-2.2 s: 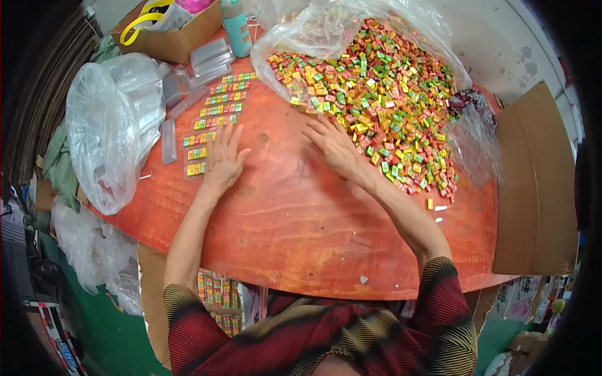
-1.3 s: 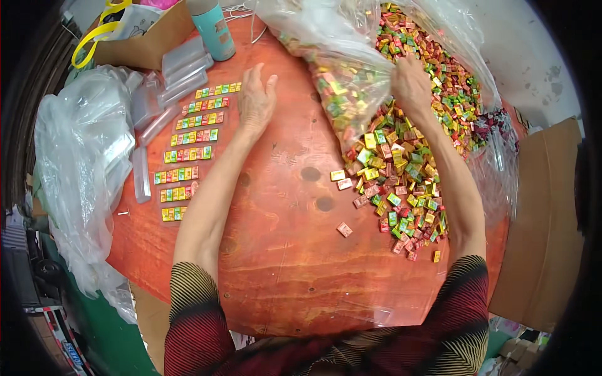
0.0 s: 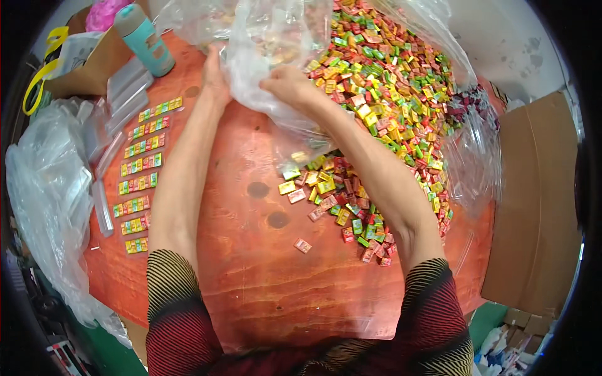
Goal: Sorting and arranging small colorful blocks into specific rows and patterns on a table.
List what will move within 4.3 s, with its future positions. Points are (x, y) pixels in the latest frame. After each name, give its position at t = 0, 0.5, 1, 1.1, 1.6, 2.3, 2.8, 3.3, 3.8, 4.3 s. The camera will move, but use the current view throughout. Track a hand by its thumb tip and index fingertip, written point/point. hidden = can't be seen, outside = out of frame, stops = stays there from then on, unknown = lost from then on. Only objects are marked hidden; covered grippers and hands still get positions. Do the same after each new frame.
large clear plastic bag: (268, 56) (273, 78) (269, 51) (271, 52) (293, 52) (285, 66) stops
clear plastic tray: hidden hidden hidden hidden hidden hidden hidden (467, 256) (455, 250) (448, 279)
left hand: (215, 41)/(241, 39) (263, 17)/(284, 15) (256, 69)/(247, 56) (275, 73)/(268, 59) (302, 66)/(296, 49) (303, 113)/(292, 85) (308, 145)/(293, 112) (310, 244)/(306, 217) (306, 239)/(306, 215) (315, 274)/(318, 252)
right hand: (262, 87)/(268, 86) (271, 49)/(262, 46) (275, 95)/(279, 90) (291, 90)/(294, 85) (246, 82)/(235, 74) (285, 93)/(282, 83) (345, 218)/(342, 191) (340, 308)/(340, 290) (444, 254)/(450, 250) (442, 281)/(448, 276)

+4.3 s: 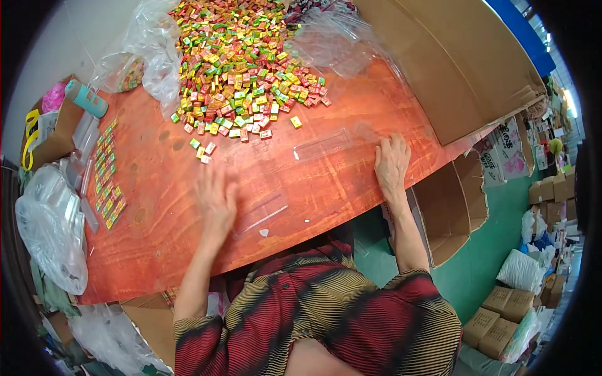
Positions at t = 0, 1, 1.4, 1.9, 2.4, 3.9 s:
row of small colorful blocks: hidden (215, 161) (210, 168) (219, 166) (214, 168) (243, 157)
left hand: (234, 185)/(223, 164) (211, 164)/(212, 152) (210, 171)/(211, 162) (218, 162)/(221, 146) (222, 180)/(212, 170) (247, 167)/(244, 152)
right hand: (381, 149)/(383, 141) (233, 160)/(229, 145) (219, 175)/(218, 165) (243, 152)/(240, 149) (234, 159)/(237, 155) (273, 146)/(274, 139)

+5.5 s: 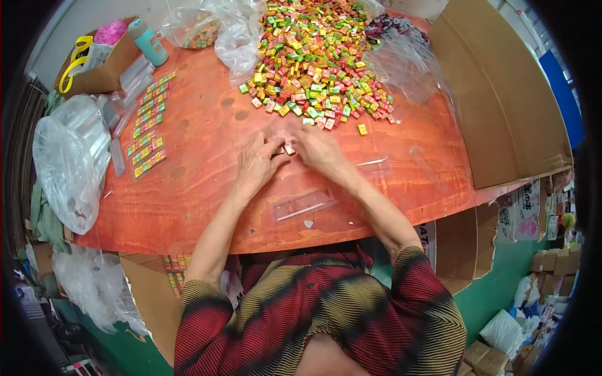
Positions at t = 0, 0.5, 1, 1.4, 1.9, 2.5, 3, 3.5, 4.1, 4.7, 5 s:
row of small colorful blocks: (286, 149) (294, 151) (302, 151) (304, 151) (300, 151) (298, 154) (301, 204) stops
left hand: (288, 159)/(284, 142) (292, 161)/(293, 146) (292, 161)/(292, 146) (292, 160)/(294, 146) (293, 162)/(296, 146) (292, 161)/(297, 145) (294, 219)/(289, 201) (289, 223)/(282, 201) (291, 226)/(277, 192) (272, 200)/(273, 187) (273, 203)/(269, 192)
right hand: (298, 147)/(299, 139) (303, 156)/(304, 146) (323, 146)/(324, 143) (326, 158)/(329, 147) (309, 163)/(307, 147) (308, 160)/(304, 146) (326, 210)/(317, 196) (322, 221)/(321, 201) (313, 235)/(319, 202) (334, 229)/(338, 204) (331, 227)/(331, 208)

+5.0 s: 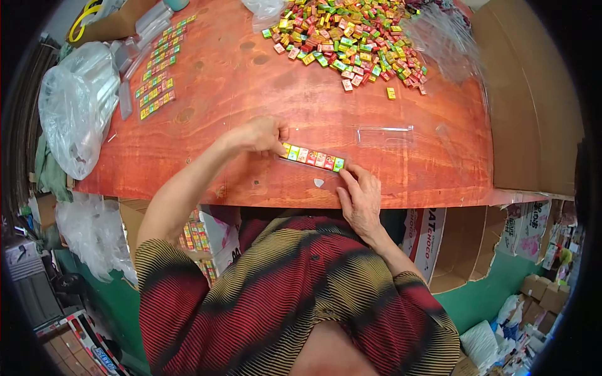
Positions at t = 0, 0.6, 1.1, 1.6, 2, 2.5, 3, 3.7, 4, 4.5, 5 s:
clear plastic tray: (312, 158) (286, 159) (236, 142) (209, 143) stops
clear plastic tray: (385, 136) (385, 136) (333, 158) (326, 159) stops
row of small colorful blocks: (312, 158) (287, 157) (236, 142) (207, 142) stops
row of small colorful blocks: hidden hidden hidden hidden (306, 93) (303, 94) (307, 100) (307, 108) (297, 107) (292, 106) (300, 98)
left hand: (284, 156)/(282, 144) (259, 154)/(253, 147) (278, 169)/(273, 138) (306, 79)/(304, 56) (303, 110)/(307, 86) (308, 106)/(300, 97) (305, 106)/(304, 99) (312, 116)/(311, 103) (300, 115)/(299, 101) (295, 113)/(293, 99) (307, 109)/(302, 86)
right hand: (343, 191)/(345, 170) (337, 183)/(336, 163) (340, 173)/(339, 160) (321, 77)/(321, 59) (354, 103)/(348, 91) (311, 90)/(312, 86) (350, 97)/(349, 96) (348, 112)/(347, 101) (316, 73)/(314, 69) (305, 93)/(299, 84) (330, 106)/(326, 89)

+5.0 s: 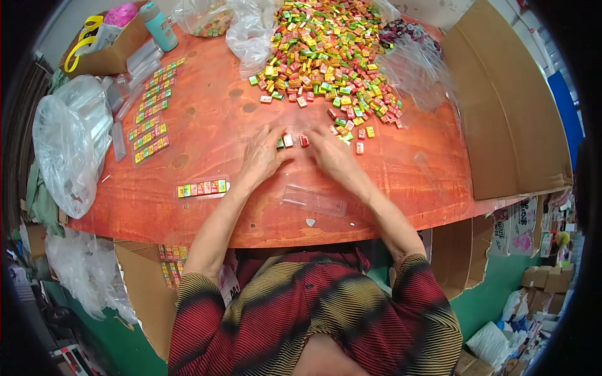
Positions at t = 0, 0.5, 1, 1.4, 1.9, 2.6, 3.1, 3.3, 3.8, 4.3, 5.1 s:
row of small colorful blocks: (285, 142) (296, 144) (310, 154) (297, 150) (312, 155) (314, 158) (317, 160) stops
left hand: (292, 152)/(286, 130) (298, 153)/(296, 136) (308, 162)/(309, 150) (300, 158)/(298, 142) (312, 165)/(312, 145) (310, 167)/(314, 153) (315, 170)/(320, 156) (315, 169)/(321, 155) (315, 165)/(319, 153) (316, 168)/(322, 155) (306, 170)/(313, 150)
right hand: (313, 148)/(309, 132) (311, 148)/(310, 140) (326, 149)/(327, 142) (315, 157)/(315, 150) (346, 164)/(347, 153) (332, 165)/(325, 152) (350, 163)/(346, 151) (360, 158)/(355, 151) (353, 168)/(349, 160) (345, 174)/(352, 157) (363, 177)/(368, 162)

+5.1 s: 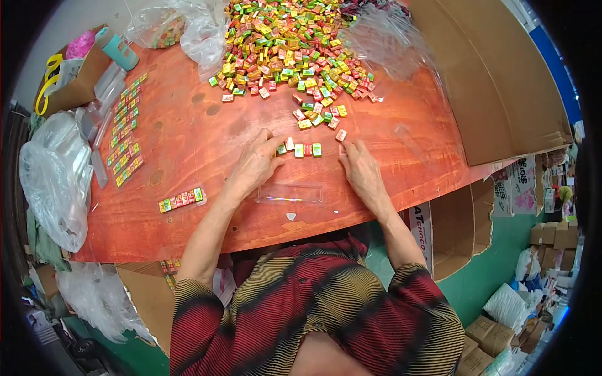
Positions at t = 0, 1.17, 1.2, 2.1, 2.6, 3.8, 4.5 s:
clear plastic tray: (291, 194) (291, 194) (291, 194) (285, 187) (268, 188) (167, 197) (147, 212)
clear plastic tray: (412, 144) (412, 144) (412, 144) (412, 144) (412, 144) (412, 144) (324, 172)
row of small colorful blocks: (297, 149) (292, 165) (291, 170) (285, 186) (268, 187) (168, 195) (147, 212)
left hand: (283, 161)/(287, 140) (285, 173)/(288, 155) (286, 180)/(287, 161) (296, 217)/(278, 179) (304, 220)/(290, 181) (170, 204)/(159, 185) (300, 206)/(296, 178)
right hand: (344, 159)/(347, 143) (311, 166)/(305, 150) (312, 174)/(306, 157) (305, 236)/(314, 196) (299, 231)/(297, 188) (332, 235)/(341, 203) (333, 182)/(333, 170)

